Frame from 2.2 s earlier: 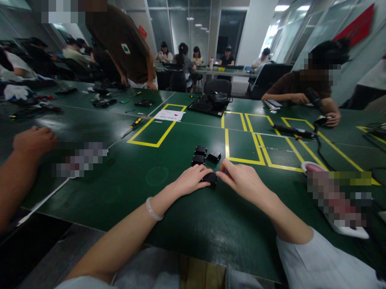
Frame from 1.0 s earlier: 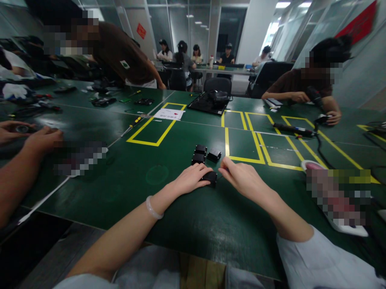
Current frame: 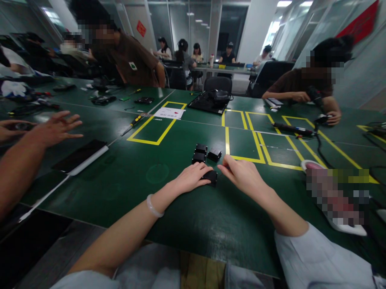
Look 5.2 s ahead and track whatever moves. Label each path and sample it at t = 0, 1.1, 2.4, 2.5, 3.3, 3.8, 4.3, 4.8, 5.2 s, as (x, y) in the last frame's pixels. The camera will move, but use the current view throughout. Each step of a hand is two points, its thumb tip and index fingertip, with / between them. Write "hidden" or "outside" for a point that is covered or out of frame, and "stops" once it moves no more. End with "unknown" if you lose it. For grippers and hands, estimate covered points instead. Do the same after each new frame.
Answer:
right hand: (220, 166)/(224, 167) (213, 166)/(216, 166) (219, 166)/(220, 166) stops

